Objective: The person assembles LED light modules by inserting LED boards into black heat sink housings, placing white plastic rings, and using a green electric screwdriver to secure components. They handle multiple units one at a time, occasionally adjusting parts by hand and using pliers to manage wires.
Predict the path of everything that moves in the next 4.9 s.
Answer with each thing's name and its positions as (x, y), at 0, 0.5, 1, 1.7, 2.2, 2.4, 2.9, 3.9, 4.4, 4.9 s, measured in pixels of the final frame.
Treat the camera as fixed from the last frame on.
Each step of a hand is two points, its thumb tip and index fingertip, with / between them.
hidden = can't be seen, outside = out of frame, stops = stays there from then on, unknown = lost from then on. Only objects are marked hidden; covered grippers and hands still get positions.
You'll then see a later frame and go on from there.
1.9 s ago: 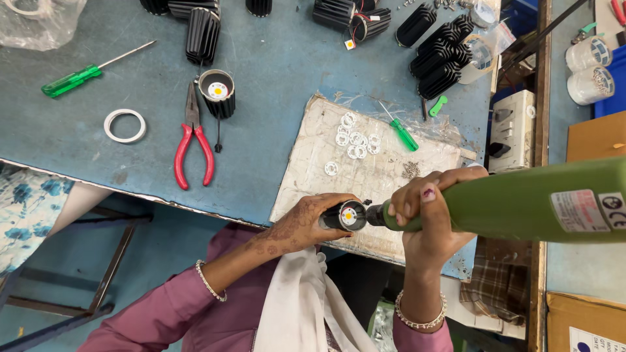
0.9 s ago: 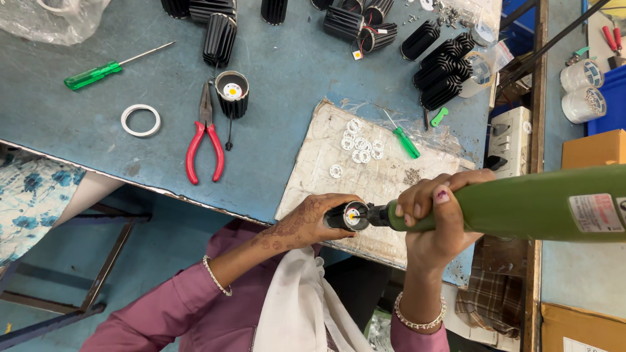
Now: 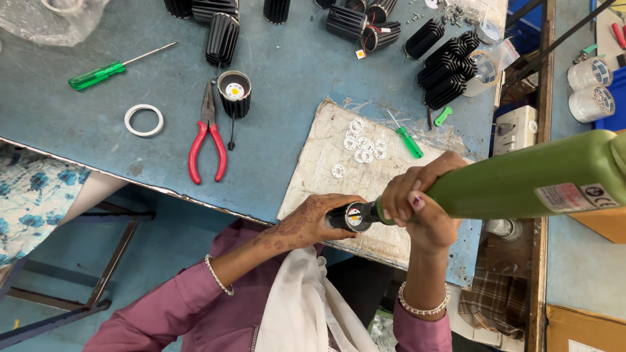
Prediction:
green electric screwdriver: (499, 186) (496, 183) (520, 197) (518, 201) (517, 199) (533, 205) (513, 198) (487, 175) (562, 182) (571, 223)
right hand: (417, 193)/(424, 188) (410, 191)/(417, 186) (446, 192)/(452, 188) (442, 204)/(448, 198) (442, 200)/(447, 196) (475, 204)/(480, 192) (440, 198)/(447, 190) (405, 211)/(409, 199) (534, 175)/(525, 180) outside/(541, 207)

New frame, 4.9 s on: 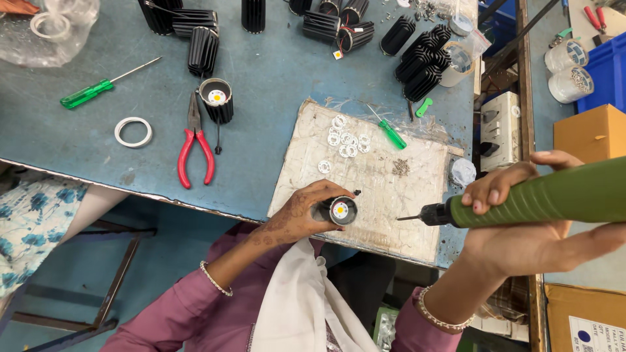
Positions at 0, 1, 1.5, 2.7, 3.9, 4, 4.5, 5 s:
green electric screwdriver: (553, 197) (520, 182) (503, 181) (498, 183) (489, 177) (488, 175) (491, 173) (485, 170)
left hand: (344, 233)/(352, 198) (343, 237)/(344, 214) (343, 236)/(345, 216) stops
right hand: outside/(524, 185) (579, 227)/(466, 182) (559, 221)/(451, 180) (546, 219)/(444, 181) (525, 225)/(439, 172) (529, 223)/(436, 172) (529, 219)/(437, 173) (528, 208)/(431, 175)

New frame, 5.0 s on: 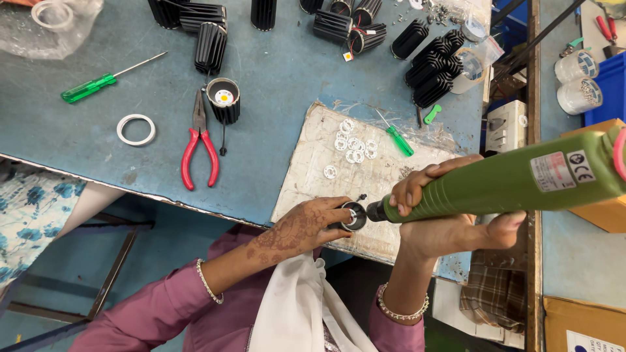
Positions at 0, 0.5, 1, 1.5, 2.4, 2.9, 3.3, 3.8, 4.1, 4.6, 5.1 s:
green electric screwdriver: hidden hidden hidden hidden (452, 163) (447, 194) (481, 190) (488, 210) outside stops
black heat sink housing with LED and white ring: (350, 216) (349, 219) (347, 212) (345, 216) (344, 224) (361, 195) (361, 191) (356, 194) (346, 202) stops
left hand: (350, 239)/(349, 224) (348, 244)/(349, 225) (351, 235)/(352, 187) (349, 240)/(359, 199) (348, 245)/(358, 206) (367, 216)/(371, 179) (368, 214)/(373, 178) (362, 215)/(367, 180) (352, 223)/(356, 187) (345, 221)/(354, 188) (350, 225)/(357, 193)
right hand: (537, 225)/(438, 185) (539, 237)/(432, 190) (558, 231)/(450, 175) (534, 220)/(426, 179) (394, 180)/(414, 181) (479, 130)/(491, 133) (515, 109)/(526, 111) (526, 117)/(535, 117) (546, 210)/(552, 212) (350, 213)/(353, 200) (351, 218)/(351, 208)

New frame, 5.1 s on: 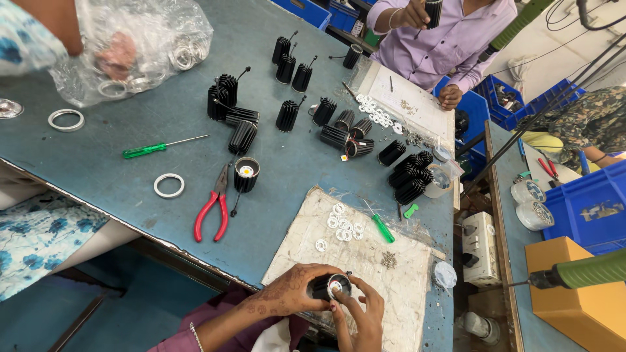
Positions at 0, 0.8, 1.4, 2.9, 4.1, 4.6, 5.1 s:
black heat sink housing with LED and white ring: (331, 287) (348, 276) (350, 278) (345, 266) (322, 295) (321, 313) (316, 324)
left hand: (334, 309)/(343, 277) (177, 113)/(95, 54) outside (120, 164)/(65, 103) (319, 316)/(329, 278) (317, 329)/(331, 293) (312, 340)/(328, 301)
right hand: (335, 307)/(336, 295) (385, 274)/(374, 267) (379, 279)/(366, 277) (362, 278)/(359, 274) (311, 317)/(328, 295) (343, 342)/(356, 322) (335, 302)/(335, 296)

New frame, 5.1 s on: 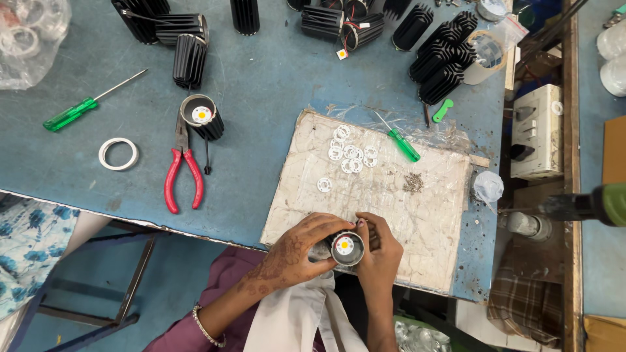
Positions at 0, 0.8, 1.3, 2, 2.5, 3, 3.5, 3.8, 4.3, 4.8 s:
black heat sink housing with LED and white ring: (342, 247) (118, 126) (118, 93) (136, 95) (143, 104) (140, 100) stops
left hand: (340, 264)/(350, 226) (200, 128)/(151, 84) (152, 94)/(121, 69) (171, 103)/(142, 70) stops
right hand: (360, 222)/(360, 216) (387, 212)/(383, 201) (374, 206)/(369, 198) (383, 199)/(379, 191) stops

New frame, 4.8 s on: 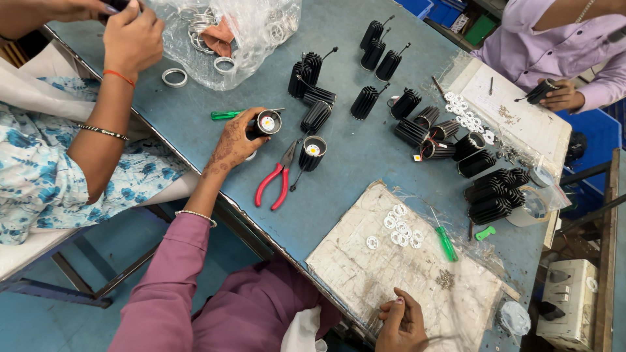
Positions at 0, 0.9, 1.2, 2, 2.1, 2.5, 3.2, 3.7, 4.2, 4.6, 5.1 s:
black heat sink housing with loose wired LED: (411, 133) (411, 133) (411, 133) (411, 133) (411, 133) (411, 133) (365, 184) (331, 221) (317, 247) (348, 232) (369, 232)
left hand: (268, 140)/(266, 112) (264, 123)/(271, 105) (268, 103)/(261, 104) (269, 117)/(253, 103) (267, 118)/(251, 107) (267, 120)/(252, 88) (412, 139)/(419, 112) (322, 237)/(338, 205) (316, 270)/(322, 239) (352, 251)/(343, 218) (221, 156)/(282, 150)
right hand: (400, 299)/(397, 291) (398, 298)/(395, 289) (398, 297)/(395, 289) (378, 301)/(376, 292) (377, 300)/(376, 292) (373, 298)/(372, 291) (386, 290)/(376, 283) (459, 347)/(418, 287) (438, 328)/(395, 270) (421, 299)/(387, 260) (360, 210)/(319, 181)

